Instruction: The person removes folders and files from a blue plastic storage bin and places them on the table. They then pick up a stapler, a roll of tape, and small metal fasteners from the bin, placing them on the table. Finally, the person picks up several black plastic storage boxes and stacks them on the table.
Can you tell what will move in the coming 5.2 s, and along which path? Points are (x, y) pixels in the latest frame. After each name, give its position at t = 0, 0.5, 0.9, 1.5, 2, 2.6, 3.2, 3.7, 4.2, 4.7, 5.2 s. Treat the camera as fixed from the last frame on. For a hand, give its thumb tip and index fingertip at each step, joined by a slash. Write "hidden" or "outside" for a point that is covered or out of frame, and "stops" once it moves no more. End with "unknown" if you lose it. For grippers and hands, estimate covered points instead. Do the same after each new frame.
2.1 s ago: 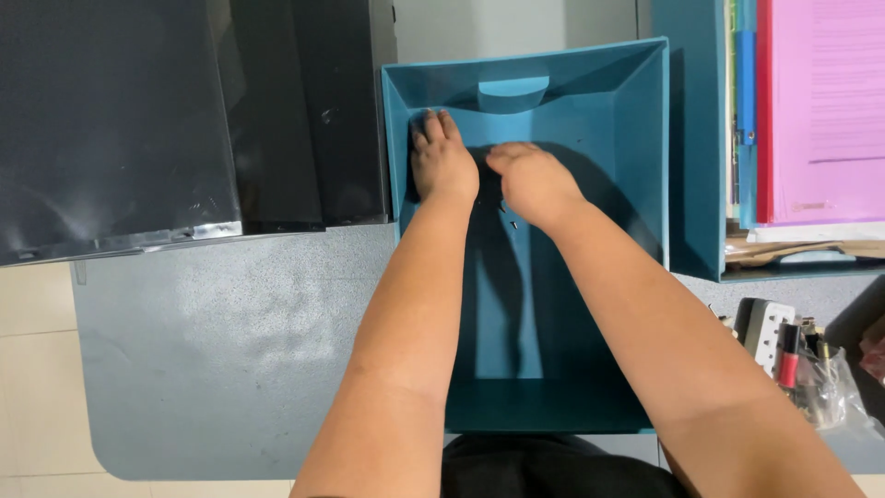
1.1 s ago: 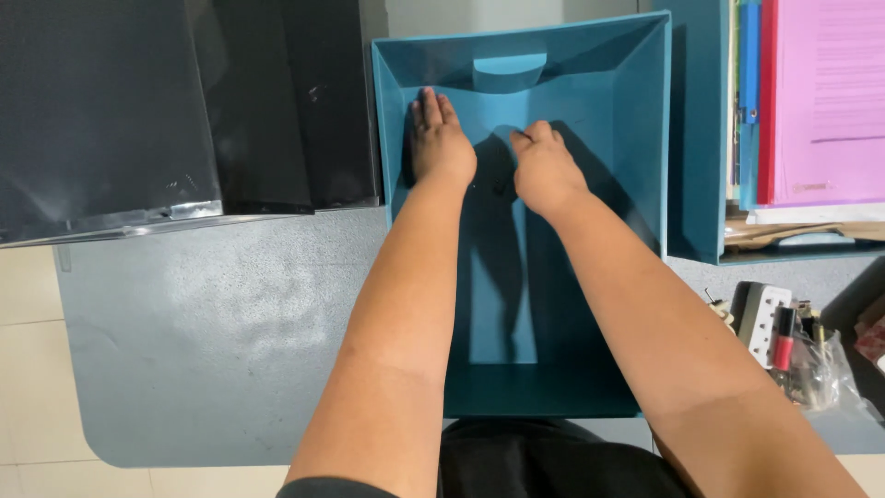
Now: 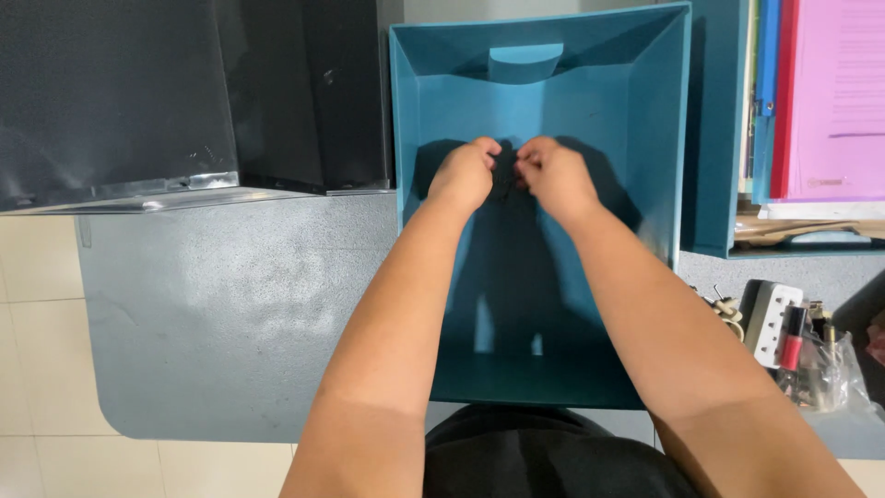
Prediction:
bunch of small metal screws: (509, 169) (519, 166) (555, 159) (508, 143) (497, 139) (484, 135) (495, 157) (504, 173) (499, 171) (508, 168) (517, 164)
left hand: (482, 170)/(496, 151) (502, 182)/(507, 172) (497, 169)/(497, 158) (489, 92)/(482, 133) (475, 153)/(476, 153) (472, 137)/(467, 137) (455, 128)/(428, 108) (441, 120)/(445, 102) (459, 116)/(451, 117) (478, 135)/(484, 128) (481, 164)/(479, 160)
right hand: (519, 168)/(522, 157) (540, 191)/(532, 177) (544, 168)/(543, 160) (545, 196)/(559, 180) (513, 168)/(514, 153) (504, 158)/(498, 144) (494, 179)/(487, 167) (506, 179)/(507, 167) (500, 178)/(503, 173) (534, 163)/(525, 159) (525, 188)/(527, 182)

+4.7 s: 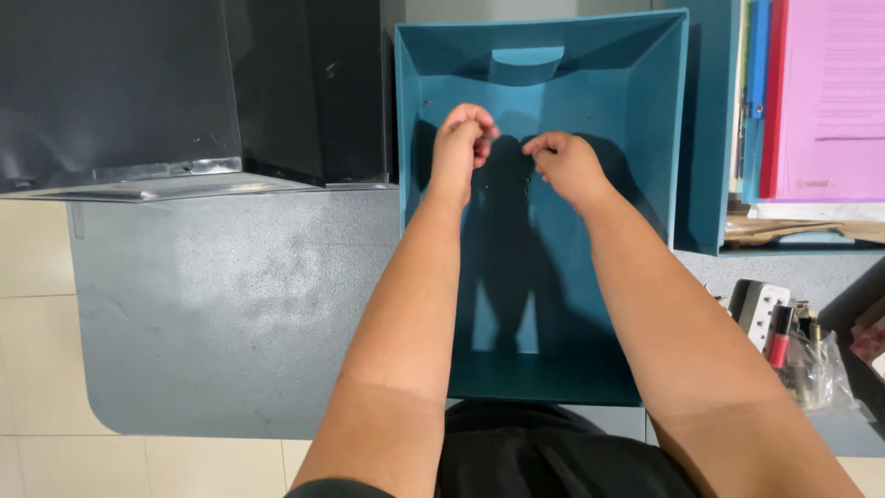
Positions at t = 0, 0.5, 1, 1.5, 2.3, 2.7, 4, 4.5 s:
bunch of small metal screws: (509, 163) (518, 160) (528, 156) hidden hidden hidden hidden (536, 180)
left hand: (479, 129)/(486, 123) (482, 159)/(480, 155) (477, 152)/(471, 151) (456, 122)/(429, 92) (453, 135)/(447, 126) (466, 155)/(428, 129) (468, 127)/(474, 142) (505, 152)/(561, 142)
right hand: (535, 158)/(526, 154) (526, 183)/(528, 178) (528, 148)/(525, 142) (528, 194)/(533, 187) (526, 163)/(526, 164) (528, 156)/(534, 150) (520, 153)/(518, 145) (588, 165)/(549, 154)

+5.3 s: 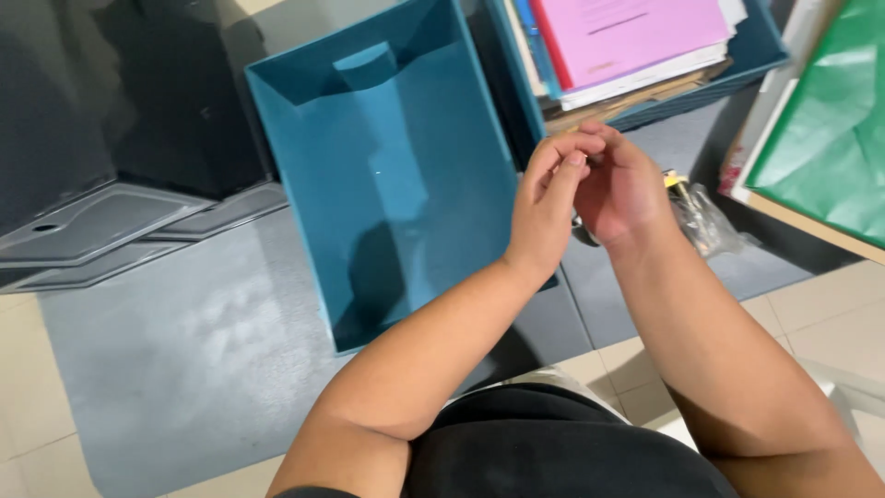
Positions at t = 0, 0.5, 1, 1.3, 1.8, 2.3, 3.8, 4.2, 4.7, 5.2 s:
blue plastic storage bin: (398, 169) (398, 169) (398, 169) (398, 169) (424, 174) (409, 126) (462, 228) (457, 242) (465, 242) (465, 231)
bunch of small metal screws: (586, 163) (604, 194) (579, 206) (553, 219) stops
left hand: (582, 155)/(602, 161) (571, 183)/(582, 184) (577, 187)/(587, 190) (465, 247)/(439, 203) (353, 292)/(341, 267) (332, 259)/(306, 232) (329, 233)/(352, 219) (346, 230)/(342, 211) (356, 253)/(342, 234) (437, 261)/(404, 217)
right hand: (604, 132)/(592, 129) (629, 165)/(607, 173) (607, 168)/(587, 164) (523, 223)/(530, 187) (537, 227)/(530, 211) (530, 189)/(523, 167) (572, 148)/(550, 161) (524, 177)/(546, 143) (548, 194)/(564, 162) (472, 288)/(458, 234)

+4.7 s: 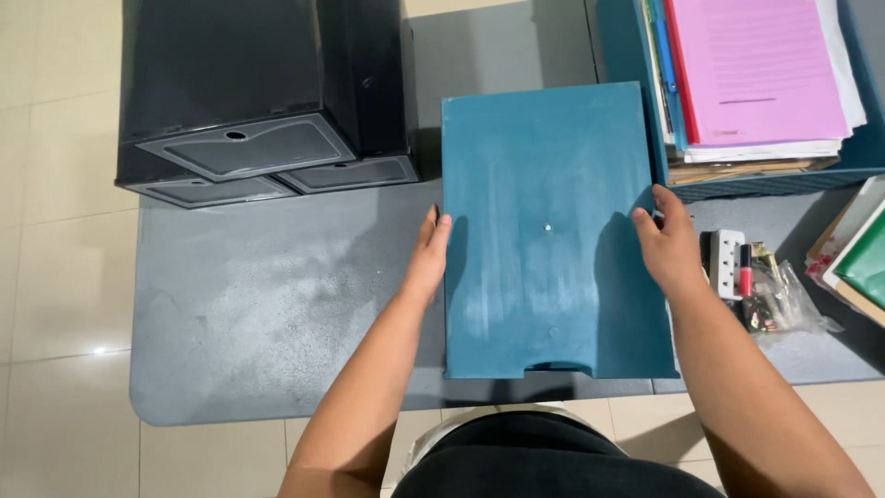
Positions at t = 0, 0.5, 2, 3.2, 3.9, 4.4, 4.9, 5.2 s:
blue plastic storage bin: (553, 231) (572, 211) (547, 173) (511, 184) stops
black plastic storage box: (228, 76) (228, 76) (228, 76) (228, 76) (308, 46) (329, 56) (364, 65) (380, 63)
left hand: (448, 218)/(433, 202) (524, 241)/(505, 195) (428, 194)/(443, 187) (420, 180)/(408, 151) (218, 92)/(233, 83) (248, 90)/(249, 63) (307, 111)/(299, 92) (314, 106)/(302, 89)
right hand: (636, 211)/(656, 188) (550, 273)/(552, 221) (657, 210)/(648, 193) (486, 196)/(488, 158) (397, 66)/(413, 49) (428, 62)/(441, 32) (459, 89)/(469, 70) (482, 99)/(501, 77)

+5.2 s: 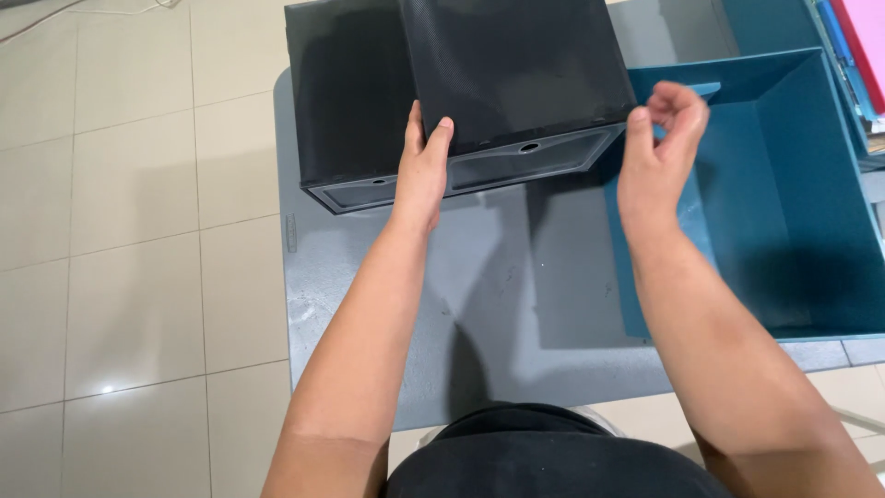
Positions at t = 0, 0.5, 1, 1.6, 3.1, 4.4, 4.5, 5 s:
black plastic storage box: (519, 76) (521, 93) (517, 81) (524, 90) (522, 106) (518, 63) (527, 55) (591, 72)
left hand: (448, 121)/(417, 103) (439, 124)/(412, 99) (462, 133)/(440, 85) (511, 150)/(511, 112) (490, 134)/(467, 86) (446, 133)/(423, 100) (445, 133)/(424, 100) (456, 202)/(436, 154)
right hand: (636, 113)/(662, 90) (569, 185)/(573, 176) (523, 188)/(519, 161) (534, 223)/(523, 191) (545, 153)/(576, 82) (591, 116)/(632, 58) (603, 115)/(632, 58) (621, 180)/(657, 120)

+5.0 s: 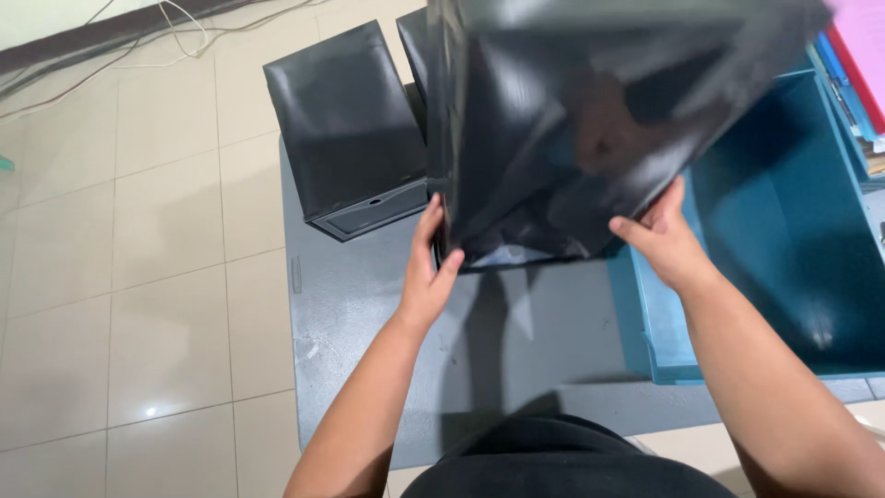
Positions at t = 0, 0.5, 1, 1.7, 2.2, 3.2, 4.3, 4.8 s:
black plastic storage box: (581, 125) (541, 173) (554, 188) (510, 275) (509, 262) (419, 346) stops
black plastic storage box: (351, 127) (351, 127) (351, 127) (351, 127) (351, 127) (351, 127) (364, 168) (401, 288)
left hand: (461, 252)/(439, 208) (437, 272)/(440, 262) (425, 218)/(443, 174) (411, 282)/(417, 263) (444, 282)/(421, 267) (330, 252)/(326, 234) (303, 221)/(289, 197) (346, 383)/(333, 359)
right hand: (621, 218)/(651, 161) (635, 223)/(626, 203) (675, 158)/(638, 129) (611, 309)/(600, 271) (573, 288)/(596, 256) (487, 221)/(500, 194) (492, 215)/(496, 162) (547, 354)/(564, 306)

